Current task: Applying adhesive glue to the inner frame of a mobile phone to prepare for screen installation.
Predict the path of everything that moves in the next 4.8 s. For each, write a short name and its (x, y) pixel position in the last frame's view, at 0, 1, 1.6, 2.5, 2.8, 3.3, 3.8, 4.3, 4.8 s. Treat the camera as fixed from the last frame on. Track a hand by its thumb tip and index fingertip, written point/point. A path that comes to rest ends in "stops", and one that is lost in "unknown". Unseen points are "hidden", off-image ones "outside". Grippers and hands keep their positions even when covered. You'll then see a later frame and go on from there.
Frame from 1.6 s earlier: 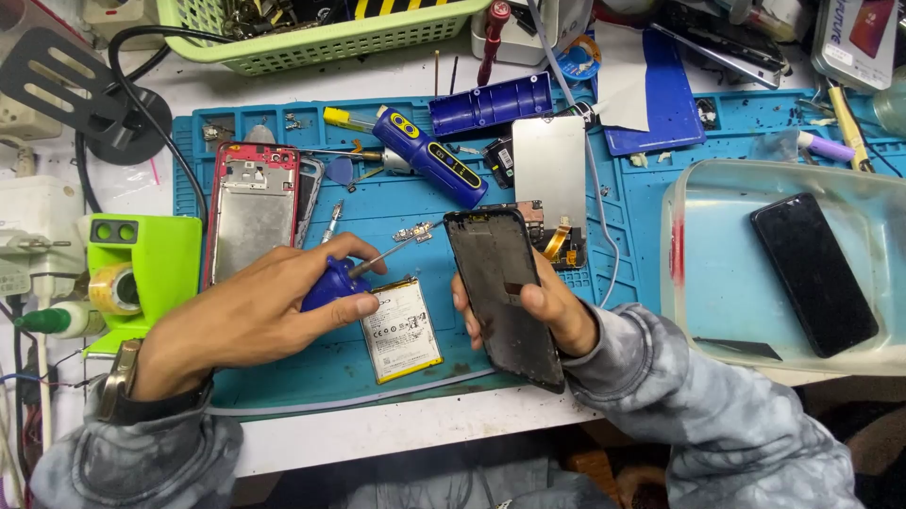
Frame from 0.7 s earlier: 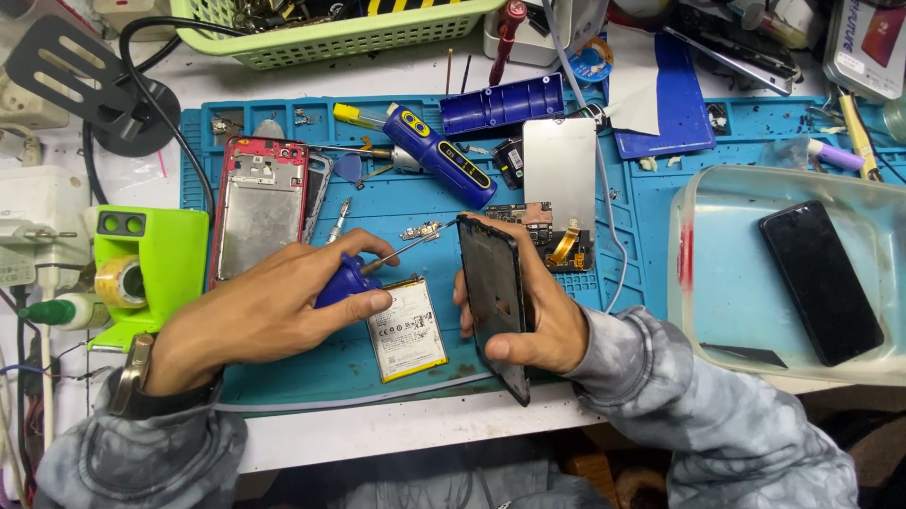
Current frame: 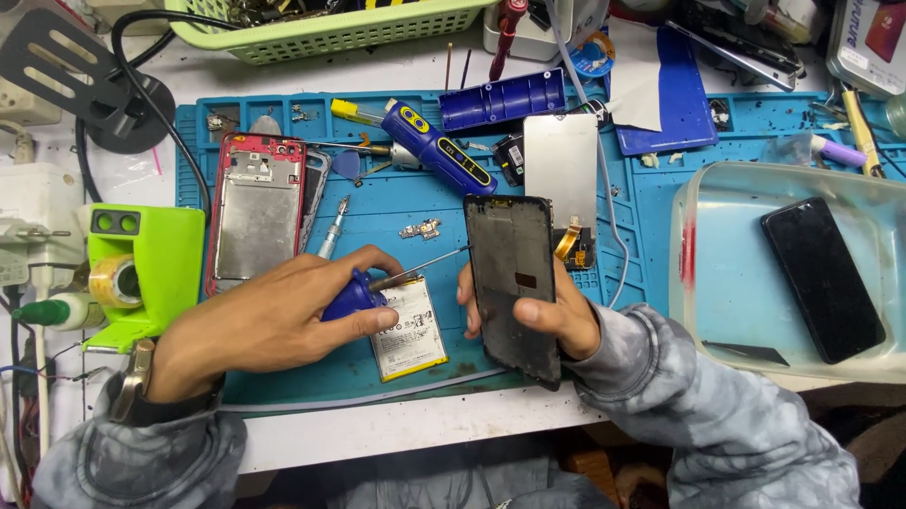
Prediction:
black phone inner frame: (512, 290) (523, 278) (534, 278) (518, 297) (510, 321) (509, 318) (508, 318) (503, 312) (516, 335)
blue electric glue remover with metal rod: (353, 298) (339, 279) (341, 283) (348, 285) (337, 271) (348, 291) (352, 290) (367, 301) (357, 316)
left hand: (393, 318)/(401, 285) (381, 293)/(391, 251) (385, 301)/(397, 262) (392, 309)/(405, 261) (379, 289)/(389, 252) (390, 315)/(399, 273) (394, 313)/(403, 271) (408, 321)/(405, 277) (398, 345)/(385, 309)
right hand: (513, 306)/(464, 283) (547, 260)/(469, 283) (569, 244)/(481, 296) (541, 258)/(457, 302) (529, 286)/(442, 318) (519, 274)/(440, 319) (515, 270)/(443, 327) (519, 250)/(443, 329) (502, 271)/(448, 365)

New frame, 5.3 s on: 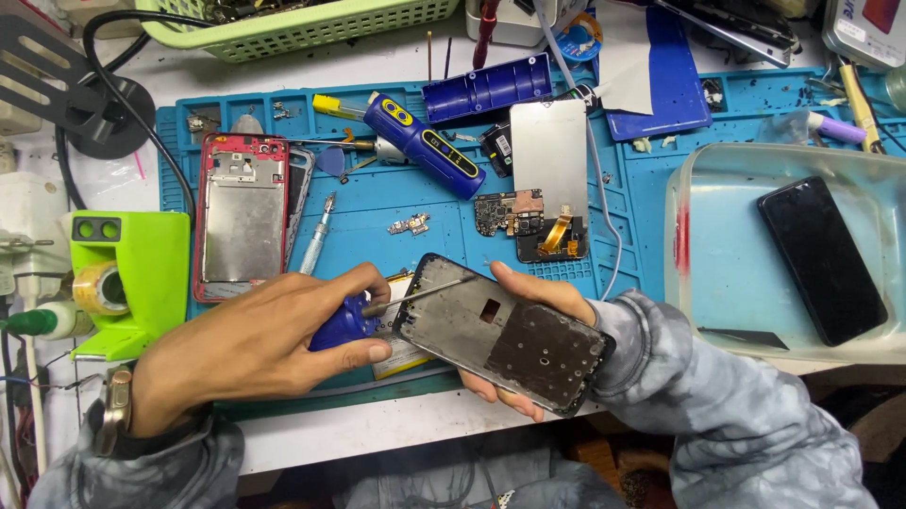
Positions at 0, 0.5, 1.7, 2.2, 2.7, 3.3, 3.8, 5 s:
black phone inner frame: (503, 335) (498, 334) (498, 268) (570, 240) (607, 245) (602, 248) (584, 256) (564, 251)
blue electric glue remover with metal rod: (345, 324) (349, 327) (334, 290) (356, 315) (365, 314) (370, 310) (380, 320) (377, 308)
left hand: (384, 355)/(381, 301) (387, 356)/(389, 289) (377, 311)/(366, 271) (379, 342)/(389, 288) (383, 335)/(402, 296) (386, 332)/(405, 287) (397, 345)/(420, 296) (395, 331)/(416, 276)
right hand: (494, 263)/(473, 388) (481, 266)/(467, 382) (541, 222)/(438, 249) (619, 248)/(520, 164) (630, 259)/(610, 171) (630, 262)/(606, 171) (615, 275)/(580, 172) (617, 233)/(566, 158)

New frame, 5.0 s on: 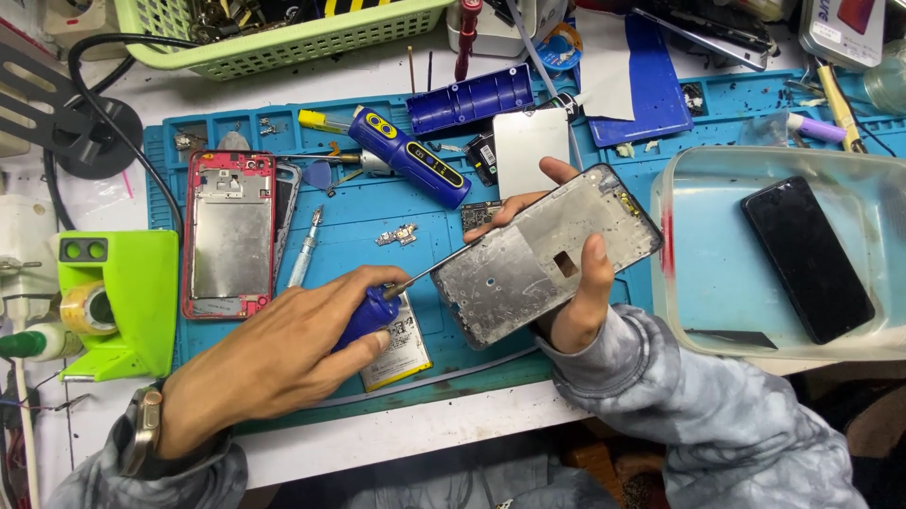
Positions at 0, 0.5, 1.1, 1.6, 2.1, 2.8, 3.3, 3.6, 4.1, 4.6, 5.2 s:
black phone inner frame: (546, 257) (546, 257) (578, 246) (574, 252) (580, 248) (577, 246) (567, 249) (560, 248) (553, 251) stops
blue electric glue remover with metal rod: (365, 318) (362, 321) (352, 318) (352, 315) (352, 327) (351, 332) (355, 335) (361, 364) (360, 380) stops
left hand: (383, 340)/(403, 285) (377, 343)/(397, 292) (369, 339)/(388, 292) (370, 336)/(390, 289) (366, 350)/(392, 300) (367, 359)/(393, 312) (368, 361)/(394, 315) (376, 395)/(412, 357) (375, 409)/(419, 372) stops
right hand: (595, 238)/(546, 166) (593, 231)/(537, 168) (624, 246)/(596, 163) (617, 260)/(603, 174) (643, 228)/(582, 159) (638, 209)/(570, 154) (616, 199)/(544, 156) (598, 190)/(529, 161) (586, 185)/(506, 174) (580, 186)/(497, 176) (579, 185)/(492, 178)

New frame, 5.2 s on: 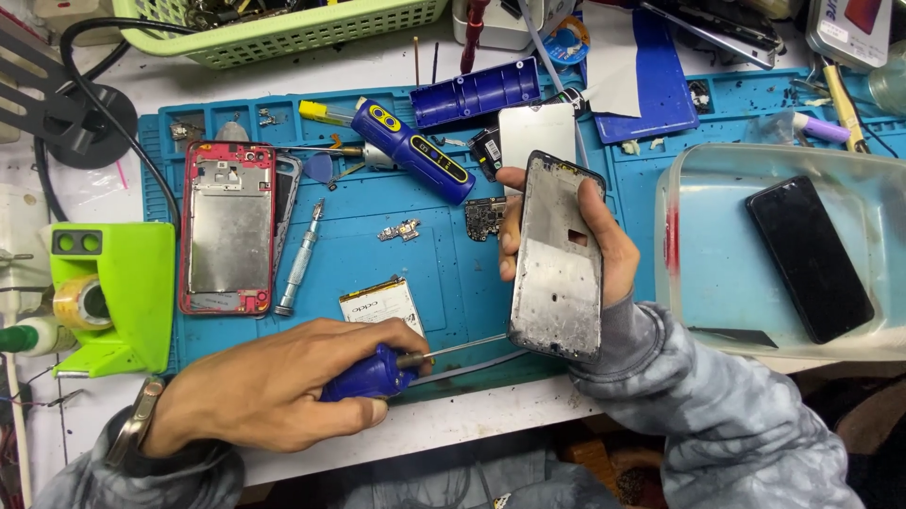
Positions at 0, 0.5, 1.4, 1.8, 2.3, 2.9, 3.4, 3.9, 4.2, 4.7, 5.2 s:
black phone inner frame: (559, 256) (563, 253) (521, 274) (509, 262) (483, 275) (463, 288) (451, 218) (441, 262) stops
blue electric glue remover with metal rod: (367, 378) (364, 363) (204, 214) (191, 198) (156, 204) (150, 271) stops
left hand: (380, 408)/(425, 366) (374, 390)/(412, 359) (243, 202)/(193, 137) (230, 192)/(170, 136) (254, 195)/(193, 135) (369, 286)/(369, 263) (362, 268)/(362, 289) (321, 240)/(315, 249) (311, 246)/(297, 245) (314, 240)/(298, 238) (222, 206)/(219, 213)
right hand: (589, 182)/(500, 174) (620, 184)/(510, 171) (567, 191)/(469, 221) (524, 214)/(444, 224) (492, 214)/(415, 253) (483, 238)/(429, 270) (567, 191)/(464, 236) (460, 270)/(439, 245) (456, 264)/(440, 237) (453, 264)/(439, 240) (455, 273)/(440, 244)

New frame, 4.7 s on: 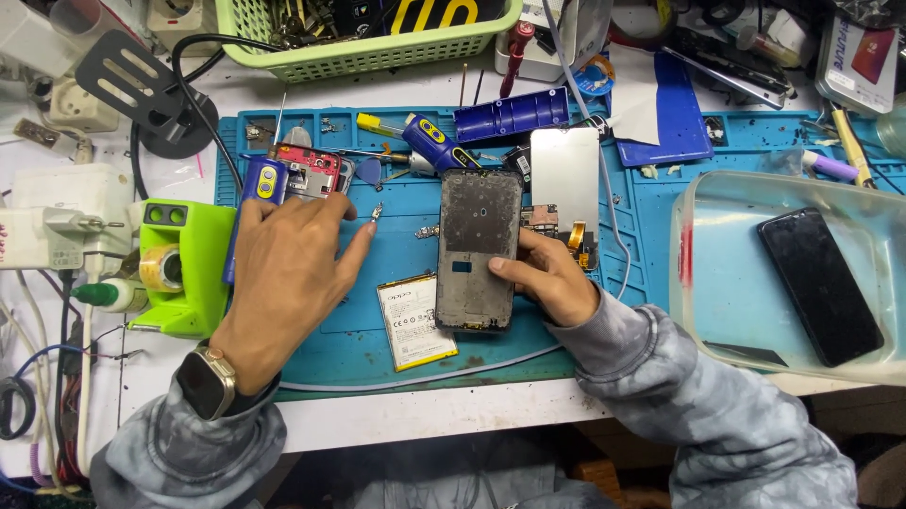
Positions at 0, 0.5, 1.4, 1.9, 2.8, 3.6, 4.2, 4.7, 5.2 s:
black phone inner frame: (477, 250) (479, 252) (480, 259) (482, 263) (438, 228) (458, 242) (469, 264) (472, 285) (482, 272)
left hand: (370, 225)/(356, 224) (306, 185)/(301, 191) (452, 246)/(440, 251) (453, 252)/(441, 259) (404, 205)/(412, 225) (432, 227)/(446, 201) (387, 207)/(379, 155) (305, 180)/(314, 160) (226, 150)/(224, 160)
right hand: (488, 258)/(475, 237) (488, 267)/(474, 243) (508, 249)/(482, 253) (511, 240)/(485, 241) (520, 251)/(501, 182) (503, 256)/(494, 189) (500, 260)/(492, 219) (493, 275)/(490, 238) (499, 257)/(501, 226)

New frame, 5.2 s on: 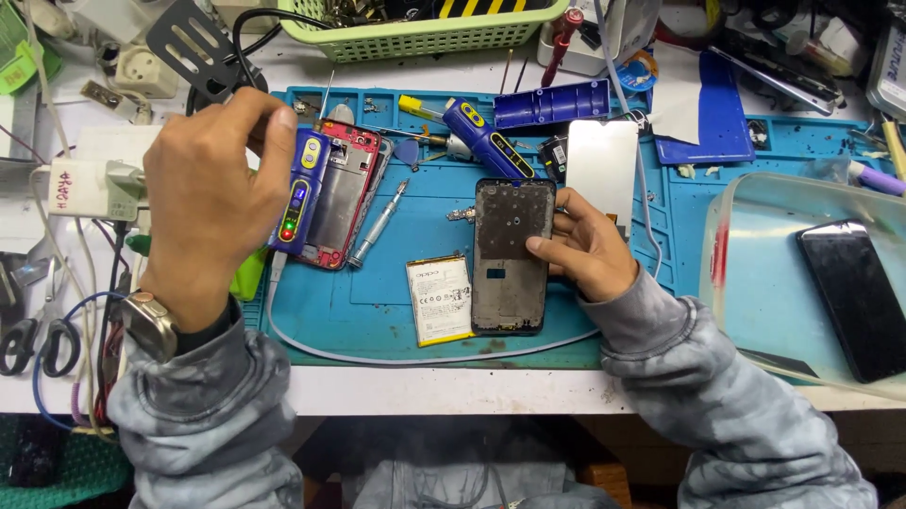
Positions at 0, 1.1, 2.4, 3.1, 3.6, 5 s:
black phone inner frame: (511, 256) (535, 256) (534, 258) (560, 259) (561, 252) (511, 297)
black T-7000 glue tube: (553, 157) (553, 157) (553, 157) (557, 146) (591, 80) (535, 274)
left hand: (283, 111)/(279, 123) (431, 231)/(416, 230) (487, 247)/(481, 244) (553, 157)/(554, 136) (562, 70)/(556, 73) (495, 210)/(516, 165)
right hand: (530, 241)/(533, 212) (539, 238)/(542, 210) (542, 240)/(539, 209) (568, 247)/(565, 220) (572, 231)/(565, 206) (525, 266)/(505, 269)

